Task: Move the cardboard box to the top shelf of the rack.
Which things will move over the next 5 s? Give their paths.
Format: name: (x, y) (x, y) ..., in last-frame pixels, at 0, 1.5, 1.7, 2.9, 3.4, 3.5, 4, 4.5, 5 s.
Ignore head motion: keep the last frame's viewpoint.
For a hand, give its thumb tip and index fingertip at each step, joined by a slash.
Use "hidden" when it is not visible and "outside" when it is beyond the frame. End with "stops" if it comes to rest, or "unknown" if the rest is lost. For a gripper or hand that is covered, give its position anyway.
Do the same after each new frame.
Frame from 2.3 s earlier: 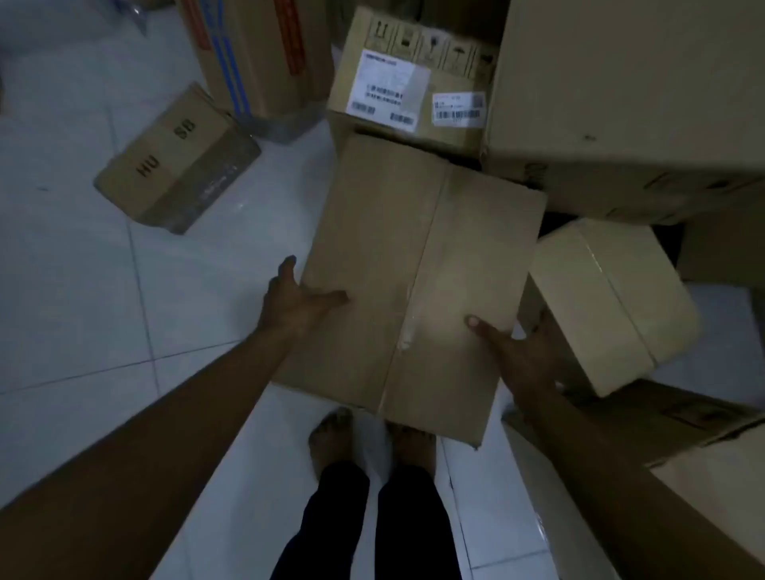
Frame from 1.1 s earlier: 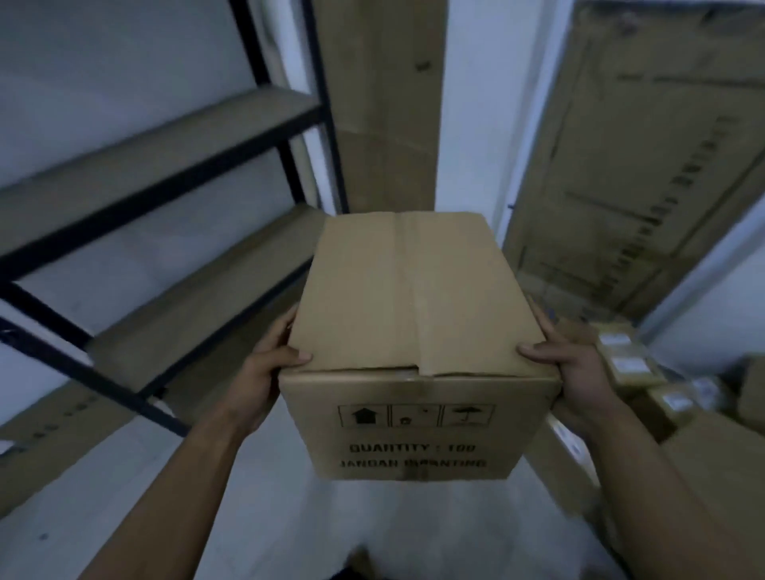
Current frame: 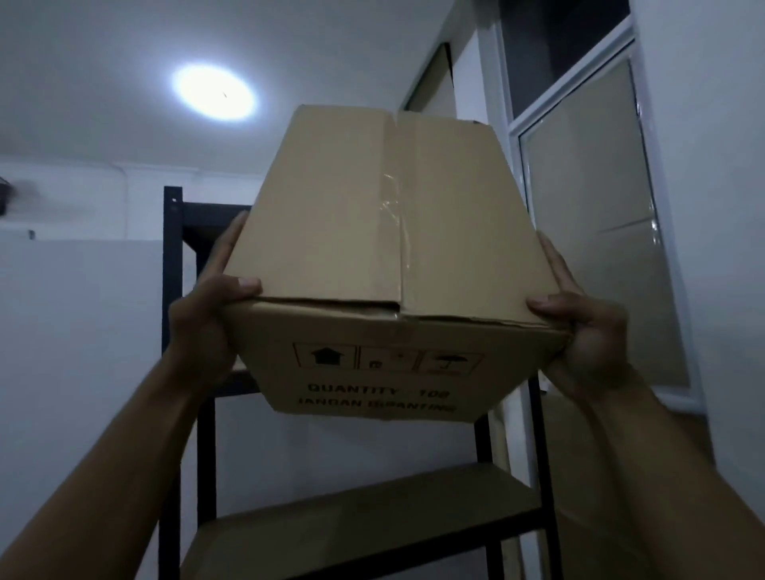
cardboard box printed JANGAN DIBANTING: (392, 269) (244, 177) (252, 175) (278, 176) (267, 181) (266, 183) (257, 188) stops
left hand: (248, 289)/(268, 221) (182, 57)/(138, 46) (186, 74)/(143, 62) (188, 154)/(186, 147) (187, 185)/(180, 175) (190, 185)/(181, 175) (186, 186)/(183, 183) (187, 191)/(180, 183) (188, 193)/(179, 183)
right hand: (530, 302)/(526, 238) (319, 210)/(351, 182) (318, 203)/(345, 195) (340, 170)/(352, 151) (318, 186)/(325, 172) (318, 189)/(325, 178) (318, 194)/(326, 190) (317, 197)/(327, 201) (315, 198)/(327, 201)

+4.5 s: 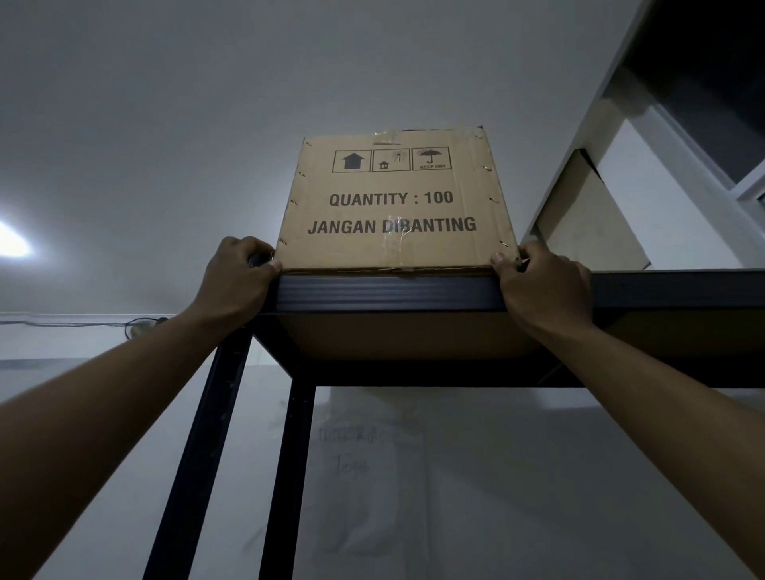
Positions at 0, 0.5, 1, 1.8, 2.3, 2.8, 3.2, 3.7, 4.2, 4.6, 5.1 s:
left hand: (279, 256)/(273, 251) (280, 261)/(271, 251) (286, 295)/(271, 257) outside unknown
right hand: (498, 252)/(512, 264) (495, 254)/(511, 266) (494, 285)/(510, 261) outside unknown

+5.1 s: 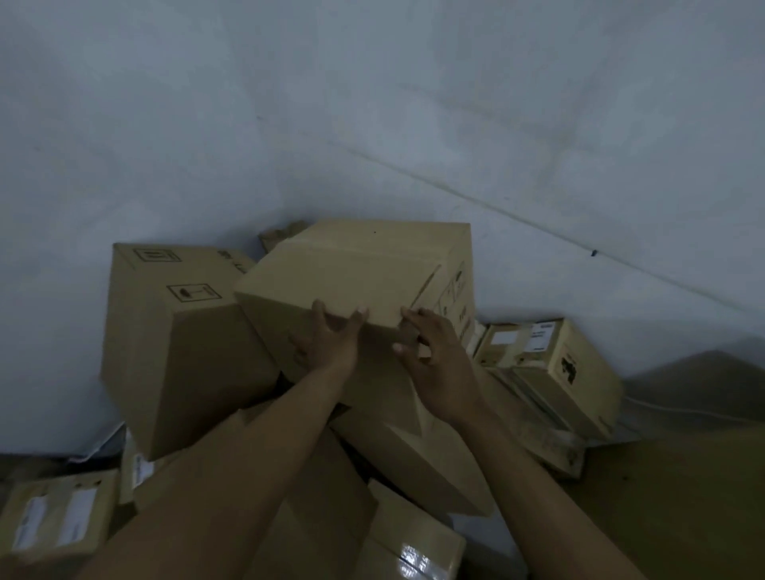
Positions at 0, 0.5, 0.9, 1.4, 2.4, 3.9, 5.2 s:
cardboard box printed JANGAN DIBANTING: (365, 305) (363, 320) (364, 323) (377, 343) outside hidden hidden
left hand: (366, 304)/(318, 298) (356, 351)/(297, 319) (344, 373)/(279, 332) (336, 422)/(317, 390) unknown
right hand: (396, 342)/(402, 312) (414, 289)/(444, 271) (416, 294)/(470, 259) (445, 370)/(479, 351) unknown

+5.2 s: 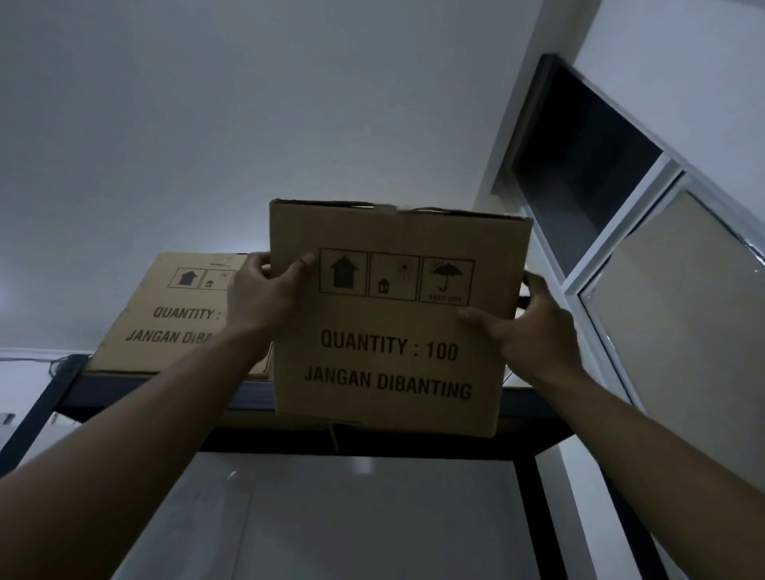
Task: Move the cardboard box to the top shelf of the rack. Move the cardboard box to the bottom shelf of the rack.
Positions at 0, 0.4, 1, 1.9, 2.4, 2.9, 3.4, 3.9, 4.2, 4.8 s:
cardboard box printed JANGAN DIBANTING: (397, 317) (397, 296) (383, 310) (364, 329) (362, 331) (363, 331) (362, 334) (362, 334) hidden hidden
left hand: (310, 253)/(286, 254) (311, 260)/(279, 244) (317, 311)/(302, 285) (285, 382)/(285, 358) (289, 397)/(282, 365) (285, 395)/(274, 361) (292, 418)/(283, 383) outside outside unknown
right hand: (457, 308)/(508, 269) (463, 340)/(477, 353) (457, 343)/(464, 349) (420, 366)/(441, 361) (421, 370)/(442, 362) (420, 372)/(441, 363) (422, 405)/(442, 381) outside outside unknown

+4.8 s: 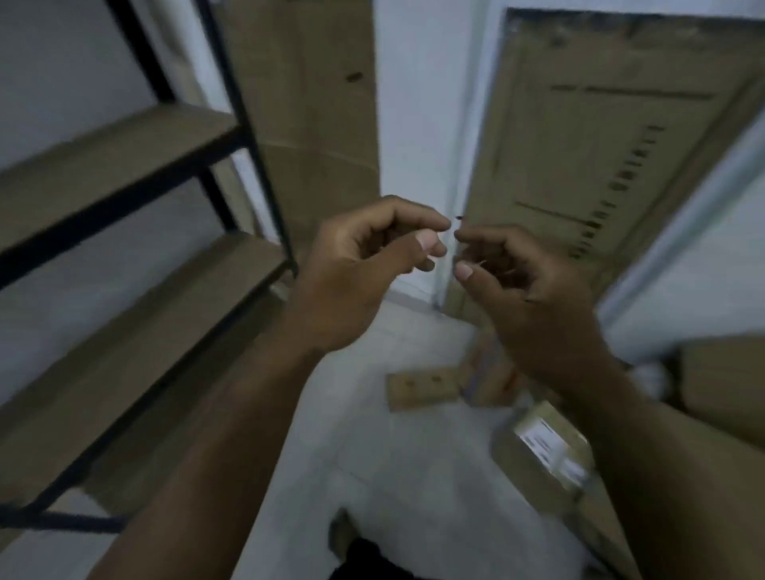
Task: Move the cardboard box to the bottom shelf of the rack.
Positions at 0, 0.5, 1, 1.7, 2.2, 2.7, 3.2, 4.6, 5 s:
cardboard box with umbrella and arrow symbols: (723, 385) (723, 385) (723, 385) (723, 385) outside outside outside (388, 368) (208, 384)
left hand: (423, 237)/(445, 227) outside outside outside outside outside outside (343, 462)/(309, 459) (157, 468)/(129, 477)
right hand: (460, 267)/(453, 237) outside outside outside outside outside outside (474, 361)/(465, 313) (266, 353)/(270, 317)

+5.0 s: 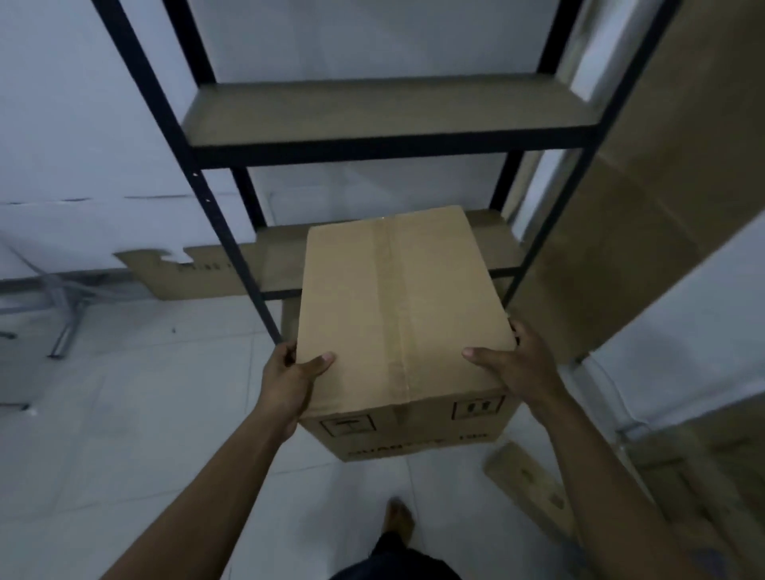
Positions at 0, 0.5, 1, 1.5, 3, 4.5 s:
cardboard box with umbrella and arrow symbols: (403, 332) (324, 259) (309, 256) (311, 247) (308, 246) hidden
left hand: (331, 356)/(315, 344) (258, 263)/(243, 257) (246, 237)/(235, 236) (251, 223)/(243, 226) (242, 207)/(243, 229) outside
right hand: (461, 351)/(488, 324) (365, 269)/(378, 239) (330, 261)/(361, 219) (330, 216)/(350, 212) (332, 202)/(360, 209) outside

